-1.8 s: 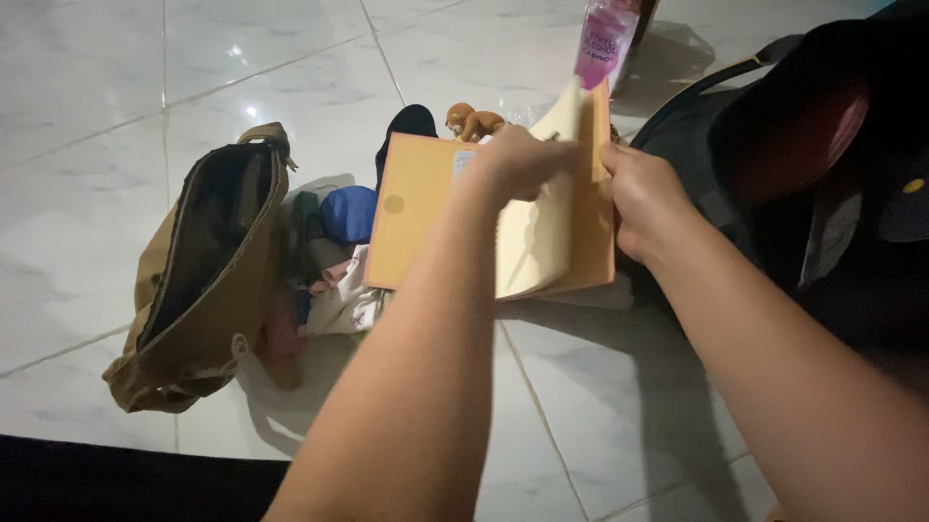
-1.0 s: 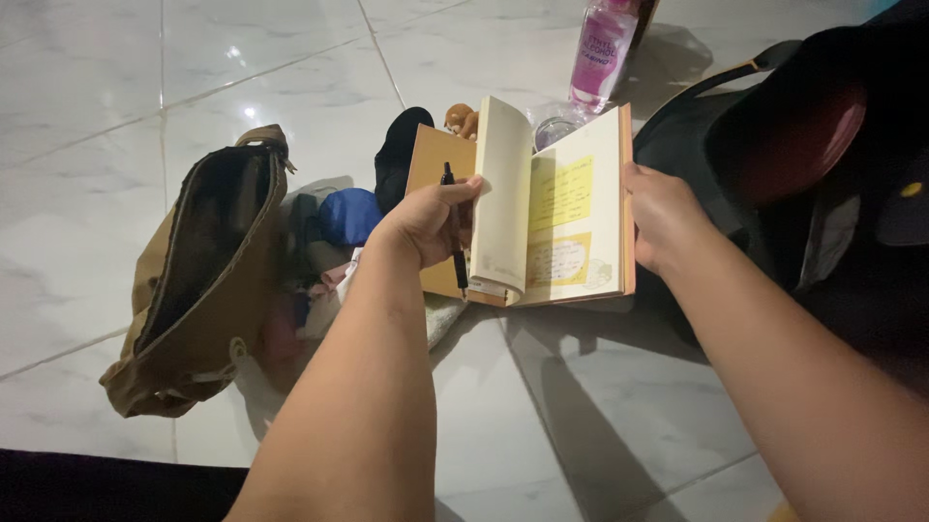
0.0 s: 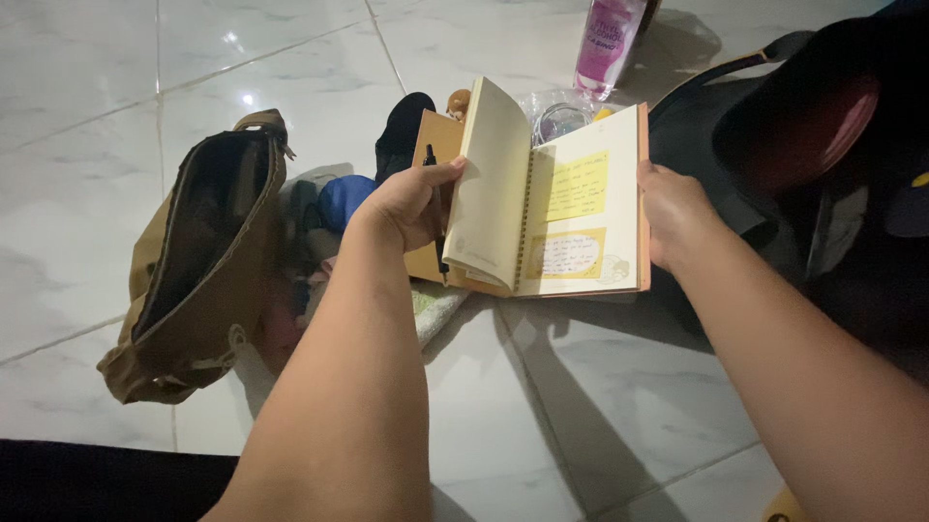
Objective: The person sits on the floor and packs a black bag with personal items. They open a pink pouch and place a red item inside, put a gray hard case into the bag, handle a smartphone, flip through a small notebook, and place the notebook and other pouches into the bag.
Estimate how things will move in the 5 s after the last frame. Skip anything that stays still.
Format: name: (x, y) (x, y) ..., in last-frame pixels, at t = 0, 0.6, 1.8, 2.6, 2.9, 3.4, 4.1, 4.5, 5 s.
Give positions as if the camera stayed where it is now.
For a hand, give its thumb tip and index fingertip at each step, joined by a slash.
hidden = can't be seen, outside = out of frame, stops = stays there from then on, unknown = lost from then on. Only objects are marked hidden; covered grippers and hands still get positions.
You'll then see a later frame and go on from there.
left hand: (462, 159)/(475, 169) (463, 162)/(471, 172) (458, 165)/(467, 173) (449, 168)/(458, 178) (445, 167)/(457, 181) (445, 148)/(462, 172) (438, 153)/(452, 178) stops
right hand: (641, 157)/(612, 168) (648, 169)/(628, 174) (648, 173)/(629, 178) (650, 184)/(636, 186) (647, 181)/(630, 184) (650, 182)/(636, 184) (649, 179)/(634, 180) (647, 179)/(631, 181) (652, 181)/(638, 185)

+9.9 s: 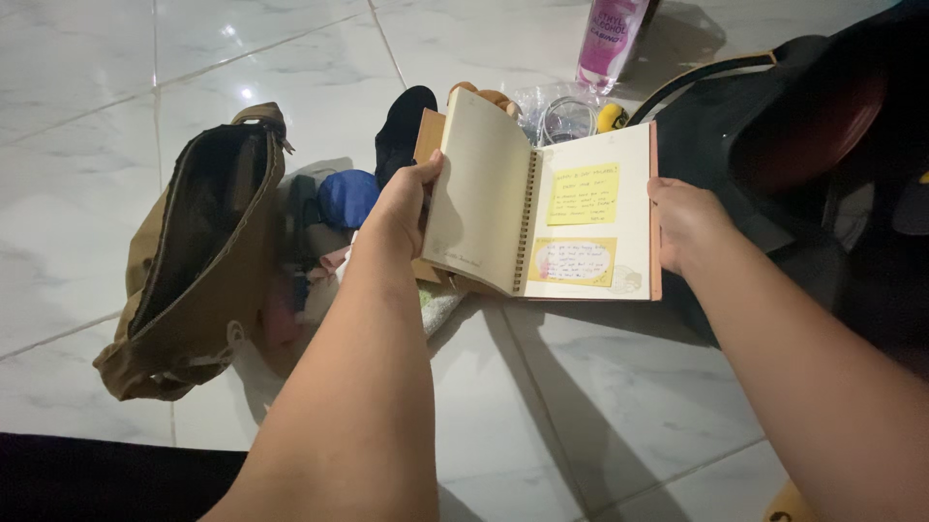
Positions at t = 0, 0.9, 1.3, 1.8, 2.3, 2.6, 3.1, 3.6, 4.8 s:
pink spiral notebook: (537, 206) (535, 209) (536, 210) (534, 214) (545, 200) (576, 187) (584, 188) (569, 217) (562, 210)
black pen: hidden hidden (470, 228) (443, 164) (447, 167) (450, 168) (455, 171) (407, 90) (428, 103)
left hand: (441, 152)/(461, 173) (451, 156)/(465, 169) (493, 160)/(512, 174) (462, 173)/(456, 179) (457, 148)/(450, 181) (529, 164)/(505, 170) (440, 102)/(456, 103) (329, 48)/(309, 50) (412, 38)/(408, 37)
right hand: (659, 185)/(648, 186) (649, 181)/(632, 184) (643, 165)/(614, 174) (619, 185)/(614, 181) (624, 177)/(622, 171) (623, 170)/(610, 165) (630, 132)/(602, 143) (606, 141)/(583, 137) (596, 142)/(580, 134)

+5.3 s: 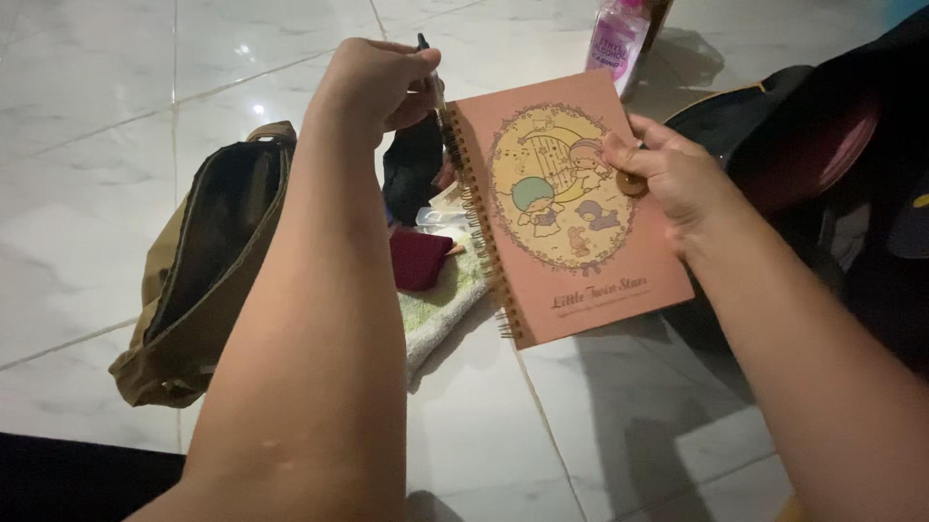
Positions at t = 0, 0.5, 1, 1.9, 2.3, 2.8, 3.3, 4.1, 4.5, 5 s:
pink spiral notebook: (569, 206) (571, 212) (569, 177) (584, 140) (586, 168) (584, 142) (534, 150) (563, 116) (528, 124) (534, 116)
black pen: (437, 93) (447, 121) (441, 86) (475, 47) (451, 101) (471, 77) (436, 72) (465, 26) (424, 40) (429, 33)
left hand: (436, 51)/(434, 69) (445, 83)/(439, 105) (432, 19)/(437, 23) (485, 60)/(499, 77) (440, 40)/(470, 56) (504, 85)/(524, 111) (484, 97)/(490, 110) (521, 55)/(513, 58) (476, 68)/(477, 78) (491, 54)/(490, 60)
right hand: (608, 138)/(597, 120) (606, 137)/(594, 123) (624, 115)/(609, 103) (659, 78)/(636, 74) (650, 95)/(631, 92) (662, 80)/(638, 93) (651, 119)/(658, 129) (610, 116)/(614, 116) (645, 108)/(659, 112) (598, 127)/(613, 130)

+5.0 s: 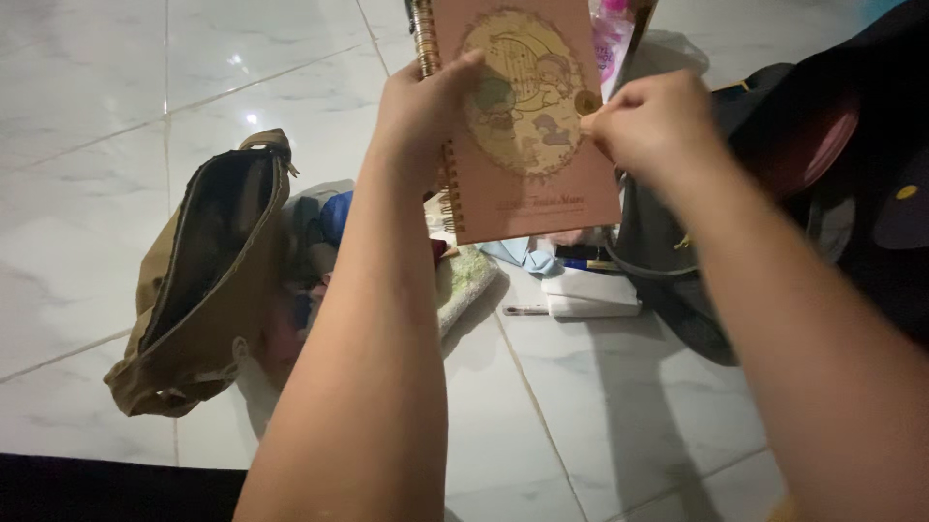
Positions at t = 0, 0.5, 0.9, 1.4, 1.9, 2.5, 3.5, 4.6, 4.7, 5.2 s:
pink spiral notebook: (520, 116) (515, 114) (561, 136) (651, 65) outside outside (762, 158) stops
black pen: (417, 36) (409, 34) (479, 44) hidden hidden hidden hidden hidden hidden hidden
large black bag: (798, 203) (798, 203) (798, 203) (798, 203) (798, 203) (865, 177) (863, 176) (784, 178) (776, 178) (807, 178)
left hand: (477, 56)/(477, 62) (471, 59)/(464, 61) (526, 80)/(517, 76) outside (894, 28)/(910, 44) (674, 58)/(699, 6) (714, 145)/(675, 122) (660, 131)/(637, 113) (663, 125)/(650, 100) (657, 119)/(662, 70)
right hand: (584, 127)/(599, 130) (609, 152)/(635, 158) (610, 125)/(626, 130) (720, 36)/(726, 47) outside/(907, 27) (911, 91)/(922, 77) (657, 137)/(666, 136) outside outside outside

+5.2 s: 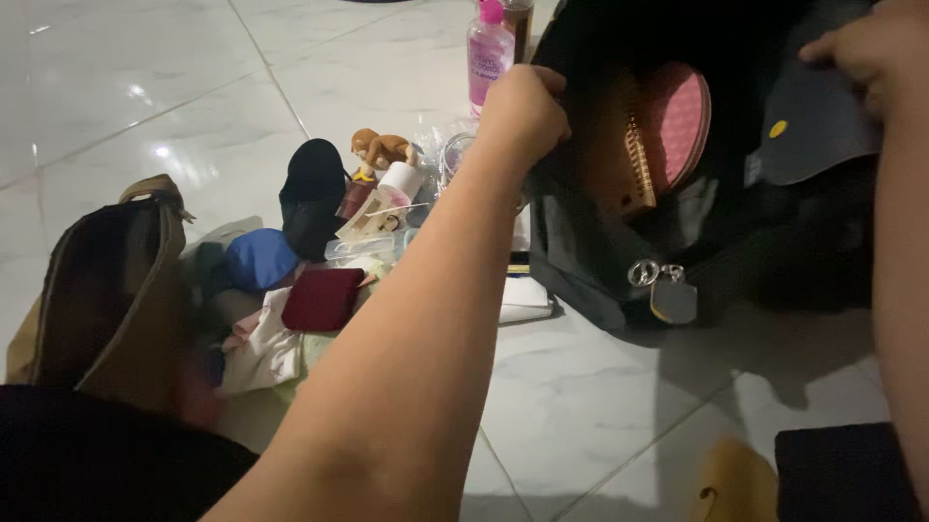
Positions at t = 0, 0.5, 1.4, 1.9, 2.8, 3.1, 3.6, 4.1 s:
large black bag: (697, 167) (706, 180) (669, 189) (651, 197) (688, 198) (688, 198) (688, 198) (694, 184)
pastel passport holder: hidden hidden (449, 219) (447, 208) (513, 135) (486, 129) (702, 34) (725, 94)
left hand: (562, 122)/(560, 75) (589, 120)/(586, 61) (438, 211)/(444, 206) (458, 218)/(439, 222) (536, 172)/(527, 165) (422, 134)/(387, 128) (614, 75)/(604, 23) (637, 197)/(633, 190)
right hand: (810, 39)/(827, 43) (803, 9)/(809, 23) (665, 39)/(669, 46) (609, 36)/(610, 42) (536, 138)/(527, 144) (527, 112)/(513, 99) (718, 2)/outside (753, 76)/(755, 55)

